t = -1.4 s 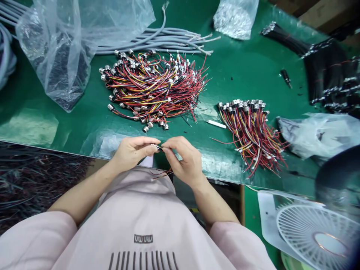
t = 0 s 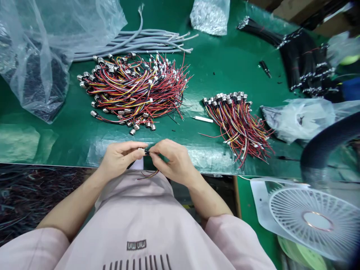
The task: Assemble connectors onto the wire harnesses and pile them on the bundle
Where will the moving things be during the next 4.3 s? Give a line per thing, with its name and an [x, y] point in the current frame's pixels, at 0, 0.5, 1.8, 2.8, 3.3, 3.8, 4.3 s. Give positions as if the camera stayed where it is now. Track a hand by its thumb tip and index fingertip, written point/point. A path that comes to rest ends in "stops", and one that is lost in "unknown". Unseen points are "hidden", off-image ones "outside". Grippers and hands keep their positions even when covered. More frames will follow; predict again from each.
left hand: [144, 151]/[147, 146] [144, 150]/[146, 145] [138, 146]/[145, 142] [144, 155]/[148, 150] [145, 158]/[149, 155] [144, 156]/[148, 152] [149, 155]/[150, 150]
right hand: [154, 152]/[150, 156] [177, 130]/[174, 132] [148, 157]/[145, 155] [154, 161]/[152, 165] [157, 165]/[155, 169] [156, 165]/[151, 167] [156, 158]/[152, 162]

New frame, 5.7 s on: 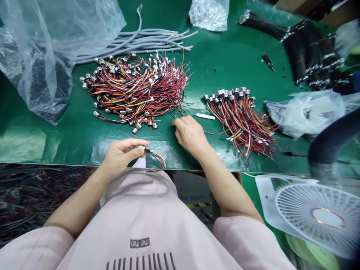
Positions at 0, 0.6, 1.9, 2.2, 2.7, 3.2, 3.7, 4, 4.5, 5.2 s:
multicolored wire harness with metal connector: [163, 161] [162, 159] [161, 159] [161, 159] [160, 162] [157, 160] [158, 160] [159, 160] [162, 166] [289, 106]
left hand: [145, 150]/[148, 144] [146, 150]/[148, 144] [144, 149]/[147, 143] [146, 150]/[148, 141] [147, 154]/[150, 145] [149, 153]/[152, 145] [145, 153]/[148, 145] [144, 152]/[146, 143] [142, 151]/[141, 138] [144, 146]/[142, 130]
right hand: [178, 128]/[173, 129] [171, 145]/[175, 140] [177, 147]/[175, 146] [203, 207]/[200, 212] [157, 156]/[157, 158] [158, 154]/[157, 159] [152, 158]/[152, 163] [155, 159]/[150, 158] [168, 169]/[161, 178] [280, 102]/[279, 106]

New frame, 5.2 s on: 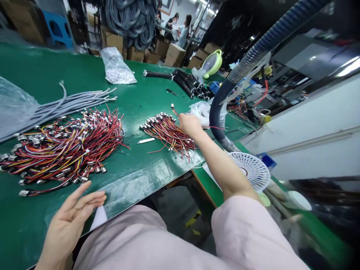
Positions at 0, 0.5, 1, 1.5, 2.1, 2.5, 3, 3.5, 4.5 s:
multicolored wire harness with metal connector: hidden hidden hidden [78, 203] [84, 202] [86, 201] [86, 202] [96, 199] [108, 199]
left hand: [91, 201]/[89, 183] [103, 208]/[108, 196] [73, 211]/[88, 195] [60, 195]/[67, 204] [109, 202]/[106, 197] [96, 199]/[96, 198] [83, 196]/[85, 195] [95, 198]/[99, 198] [99, 193]/[109, 195]
right hand: [178, 120]/[180, 122] [133, 152]/[132, 151] [75, 182]/[78, 183] [108, 194]/[103, 200] [104, 207]/[104, 204] [106, 207]/[109, 207] [117, 204]/[117, 205] [97, 214]/[89, 201] [114, 215]/[119, 225]

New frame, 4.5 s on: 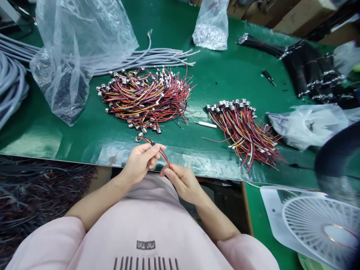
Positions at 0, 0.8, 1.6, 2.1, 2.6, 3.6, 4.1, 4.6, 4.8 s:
multicolored wire harness with metal connector: [163, 154] [183, 155] [192, 163] [192, 166] [192, 167] [198, 173] [193, 172] [196, 172] [196, 176]
left hand: [163, 145]/[164, 151] [163, 147]/[164, 148] [166, 156]/[170, 152] [166, 158]/[170, 152] [165, 157]/[168, 151] [164, 152]/[164, 150] [164, 155]/[165, 151] stops
right hand: [164, 169]/[161, 179] [206, 158]/[199, 151] [173, 161]/[168, 156] [171, 158]/[165, 158] [172, 156]/[166, 158] [173, 158]/[170, 157] [173, 159]/[171, 161] stops

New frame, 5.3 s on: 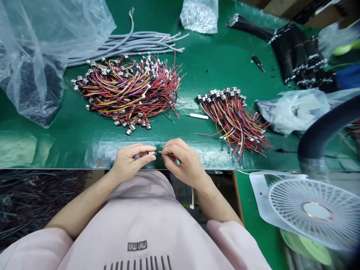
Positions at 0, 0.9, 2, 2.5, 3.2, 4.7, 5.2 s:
multicolored wire harness with metal connector: [187, 170] [184, 167] [186, 177] [181, 181] [181, 182] [175, 182] [225, 155]
left hand: [156, 156]/[156, 150] [156, 156]/[156, 151] [154, 147]/[151, 151] [153, 146]/[148, 152] [152, 148]/[151, 152] [152, 144]/[148, 150] [149, 145]/[149, 138]
right hand: [166, 155]/[163, 158] [166, 157]/[163, 160] [159, 157]/[161, 154] [153, 157]/[159, 157] [153, 157]/[158, 155] [155, 156]/[153, 149] [219, 151]/[206, 156]

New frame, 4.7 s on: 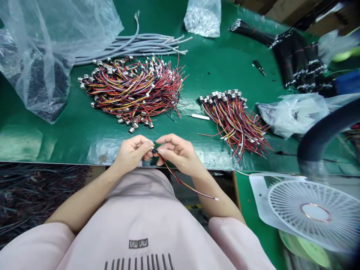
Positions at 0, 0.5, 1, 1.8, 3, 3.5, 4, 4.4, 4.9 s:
multicolored wire harness with metal connector: [178, 178] [227, 153] [252, 121] hidden hidden hidden hidden hidden hidden
small bunch of multicolored wire harnesses: hidden hidden hidden hidden [108, 117] [101, 120] [136, 139] [157, 140] [154, 139]
left hand: [155, 142]/[151, 147] [153, 142]/[152, 136] [152, 141]/[152, 138] [139, 157]/[144, 155] [116, 119]/[110, 112] unknown
right hand: [158, 153]/[156, 146] [222, 149]/[208, 154] [254, 107]/[249, 112] [113, 113]/[118, 107] [115, 122]/[110, 110] [130, 113]/[118, 110] [171, 133]/[165, 131] [156, 143]/[152, 136] [187, 102]/[182, 106]

